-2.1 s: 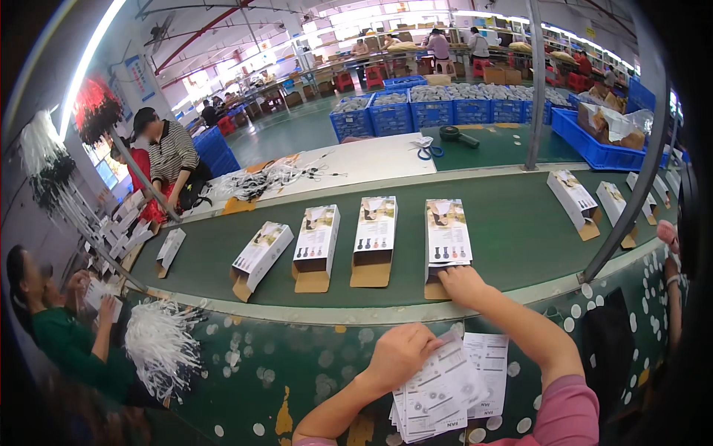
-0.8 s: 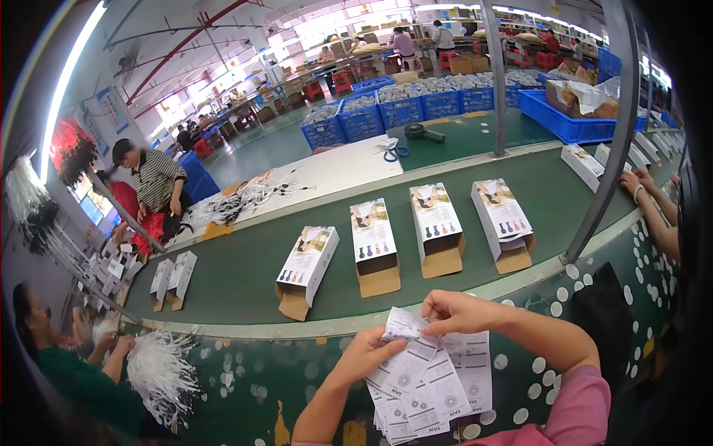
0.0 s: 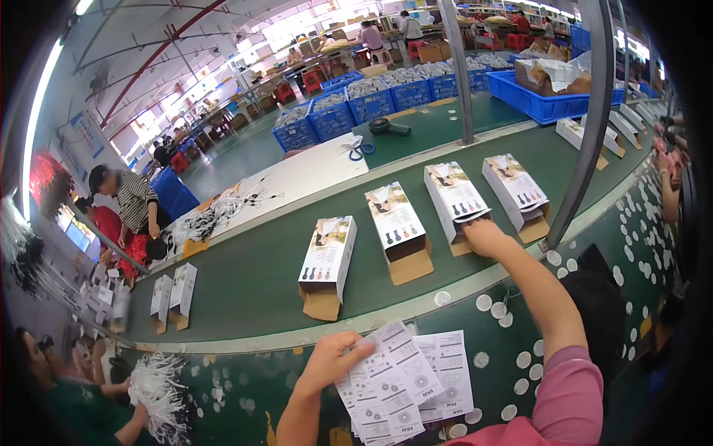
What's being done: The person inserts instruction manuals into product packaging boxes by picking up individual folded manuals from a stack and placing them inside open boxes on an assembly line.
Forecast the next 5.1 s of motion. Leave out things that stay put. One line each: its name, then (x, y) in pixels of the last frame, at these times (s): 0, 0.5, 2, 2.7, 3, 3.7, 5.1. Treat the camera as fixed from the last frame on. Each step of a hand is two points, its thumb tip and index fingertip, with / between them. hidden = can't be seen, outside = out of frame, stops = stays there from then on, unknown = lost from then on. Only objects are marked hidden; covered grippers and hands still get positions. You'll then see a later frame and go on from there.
folded white instruction manual: (471, 219) (455, 225) hidden hidden hidden hidden hidden
folded white instruction manual: (404, 362) (353, 366) hidden hidden hidden hidden hidden
folded white instruction manual: (384, 396) (339, 409) (326, 281) (241, 303) hidden hidden hidden
folded white instruction manual: hidden hidden (223, 396) (199, 386) (193, 304) (186, 302) hidden
folded white instruction manual: hidden hidden hidden (157, 385) (160, 364) (151, 359) (121, 314)
folded white instruction manual: (447, 368) (447, 368) (447, 368) (447, 368) (447, 368) (447, 368) (238, 397)
folded white instruction manual: hidden hidden hidden hidden (286, 408) (286, 408) (220, 402)
left hand: (372, 349)/(363, 352) (334, 356)/(335, 350) (218, 370)/(221, 370) (187, 365)/(184, 368) (165, 341)/(171, 345) (154, 362)/(158, 356) (125, 374)/(136, 363)
right hand: (472, 237)/(470, 232) (350, 342)/(364, 336) (345, 296)/(347, 290) (196, 368)/(212, 367) (196, 293)/(206, 293) (184, 316)/(184, 306) (144, 372)/(150, 372)

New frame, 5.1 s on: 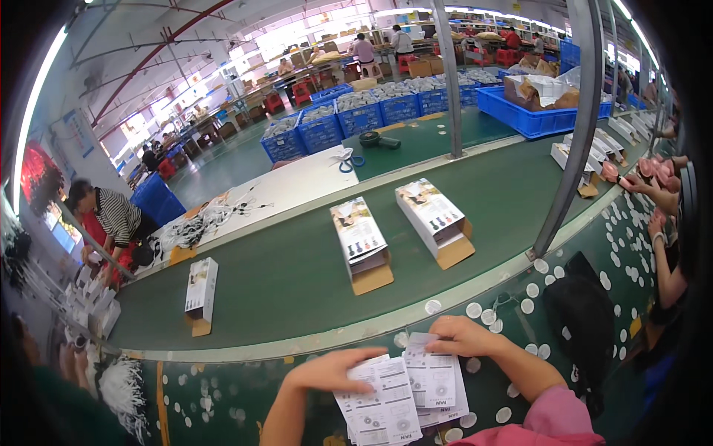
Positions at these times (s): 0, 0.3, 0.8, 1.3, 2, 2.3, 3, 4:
folded white instruction manual: (430, 371) (403, 364) (368, 334) (329, 346) (279, 354) (263, 356) (229, 356) (186, 358)
folded white instruction manual: (384, 399) (377, 387) (325, 351) (237, 318) (232, 300) hidden hidden hidden
folded white instruction manual: hidden hidden hidden (177, 404) (177, 404) (177, 404) (144, 386) (118, 333)
left hand: (374, 389)/(384, 353) (343, 391)/(346, 361) (265, 346)/(269, 339) (194, 334)/(200, 330) (216, 313)/(216, 316) (213, 318)/(211, 314) (180, 382)/(187, 371) (142, 336)/(145, 333)
right hand: (431, 350)/(434, 345) (412, 336)/(408, 328) (395, 321)/(390, 324) (353, 339)/(354, 340) (298, 352)/(305, 352) (280, 354)/(287, 353) (240, 357)/(249, 358) (192, 359)/(201, 360)

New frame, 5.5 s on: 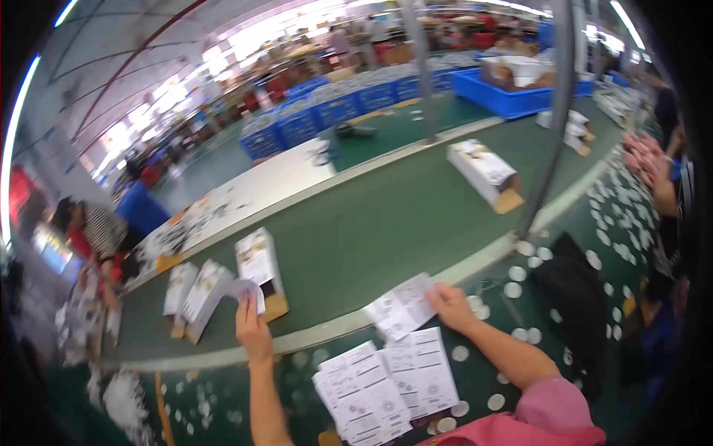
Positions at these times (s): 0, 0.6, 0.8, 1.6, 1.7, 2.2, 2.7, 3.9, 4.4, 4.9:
folded white instruction manual: (401, 307) (358, 318) (351, 316) (344, 298) (344, 301) (309, 309) (241, 268) (180, 302) stops
folded white instruction manual: (245, 294) (261, 283) hidden hidden hidden hidden hidden hidden hidden hidden
folded white instruction manual: (363, 385) (363, 385) (363, 385) (286, 359) (268, 329) (181, 273) (155, 289) stops
folded white instruction manual: hidden hidden hidden hidden (348, 394) (348, 394) (348, 394) (174, 313) (148, 309) (149, 310)
left hand: (255, 315)/(252, 298) (270, 297)/(266, 285) (251, 353)/(269, 329) (275, 341)/(279, 337) (251, 322)/(257, 325) (197, 292)/(197, 284) (193, 330)/(201, 321) (123, 331)/(125, 324) (128, 331)/(126, 329) (139, 316)/(139, 319)
right hand: (428, 296)/(428, 298) (382, 308)/(384, 308) (375, 307)/(378, 305) (376, 289)/(378, 289) (376, 289)/(376, 290) (346, 298)/(347, 302) (275, 267)/(282, 263) (176, 394)/(187, 377) (163, 386)/(174, 381) (147, 385)/(156, 380)

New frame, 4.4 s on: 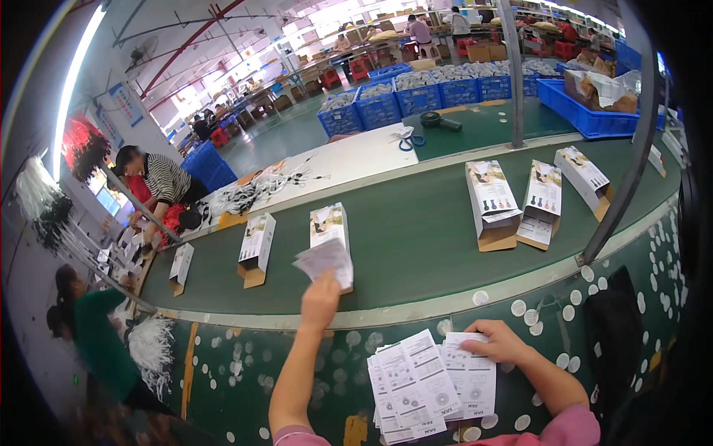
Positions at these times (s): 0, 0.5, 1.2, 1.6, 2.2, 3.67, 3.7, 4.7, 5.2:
folded white instruction manual: (419, 377) (419, 377) (230, 259) (249, 262) (240, 266) (240, 266) (240, 266) hidden hidden
folded white instruction manual: hidden hidden (322, 380) (322, 380) (262, 371) (187, 304) (182, 295) hidden hidden
folded white instruction manual: (471, 371) (471, 371) (471, 371) (471, 371) (308, 379) (227, 340) (225, 340) (183, 332) (171, 316)
left hand: (335, 289)/(333, 286) (346, 268)/(337, 273) (248, 272)/(248, 268) (265, 272)/(264, 263) (242, 364)/(251, 334) (168, 305)/(176, 302) (163, 299)/(170, 295) (137, 287)/(136, 279) (92, 303)/(91, 296)
right hand: (465, 346)/(467, 337) (421, 356)/(424, 346) (361, 361)/(372, 352) (328, 364)/(340, 356) (289, 353)/(299, 351) (237, 332)/(244, 336) (235, 332)/(242, 335) (203, 327)/(209, 330) (185, 319)/(190, 322)

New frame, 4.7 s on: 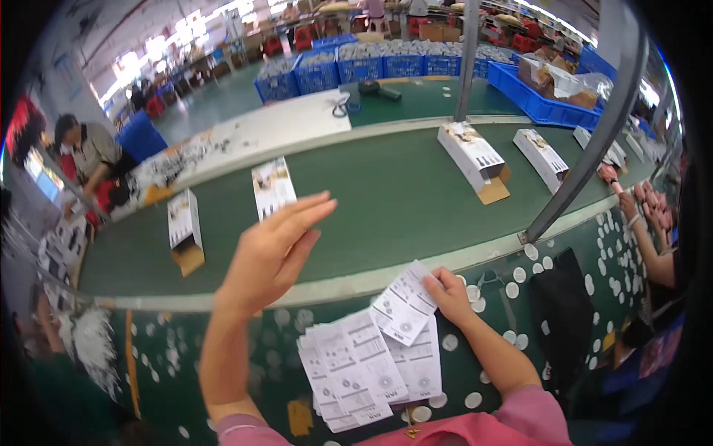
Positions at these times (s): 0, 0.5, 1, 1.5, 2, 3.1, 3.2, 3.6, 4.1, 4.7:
folded white instruction manual: (404, 303) (352, 289) (298, 272) (250, 254) (182, 231) (91, 260) (91, 260) hidden hidden hidden
left hand: (315, 233)/(332, 205) (298, 381)/(260, 331) (161, 375)/(135, 330) (98, 355)/(82, 318) (97, 325)/(85, 294) (74, 332)/(65, 298) (72, 330)/(63, 298) (66, 324)/(59, 293) (57, 319)/(51, 290) (49, 309)/(45, 283)
right hand: (426, 280)/(426, 284) (391, 280)/(393, 284) (352, 289)/(356, 294) (311, 226)/(312, 229) (224, 243)/(223, 240) (182, 329)/(189, 311) (179, 339)/(184, 318) (163, 333)/(166, 315) (140, 332)/(142, 313) (131, 326)/(136, 311)

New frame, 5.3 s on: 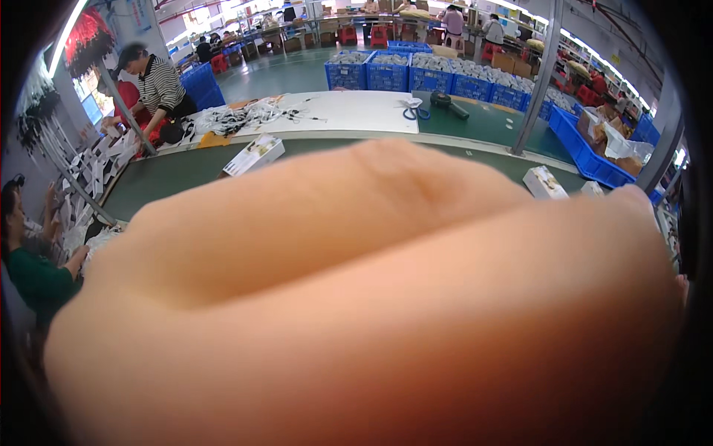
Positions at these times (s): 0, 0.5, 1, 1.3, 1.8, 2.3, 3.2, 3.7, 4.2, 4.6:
folded white instruction manual: hidden (393, 344) (374, 342) (370, 341) (385, 324) (424, 266) (400, 178) (414, 173) (464, 156) (464, 156)
folded white instruction manual: hidden (317, 327) (317, 327) (317, 327) (317, 327) (317, 326) (286, 234) stops
open white product box: (254, 157) (254, 157) (254, 157) (254, 157) (254, 157) (254, 157) (413, 156) (447, 157) (466, 134) (466, 134)
right hand: (429, 334)/(434, 308) (390, 328)/(398, 305) (381, 321)/(392, 306) (377, 320)/(388, 307) (409, 300)/(413, 301) (454, 268)/(447, 265) (401, 200)/(403, 192) (420, 191)/(441, 194) (386, 281)/(398, 268) (376, 317)/(387, 308)

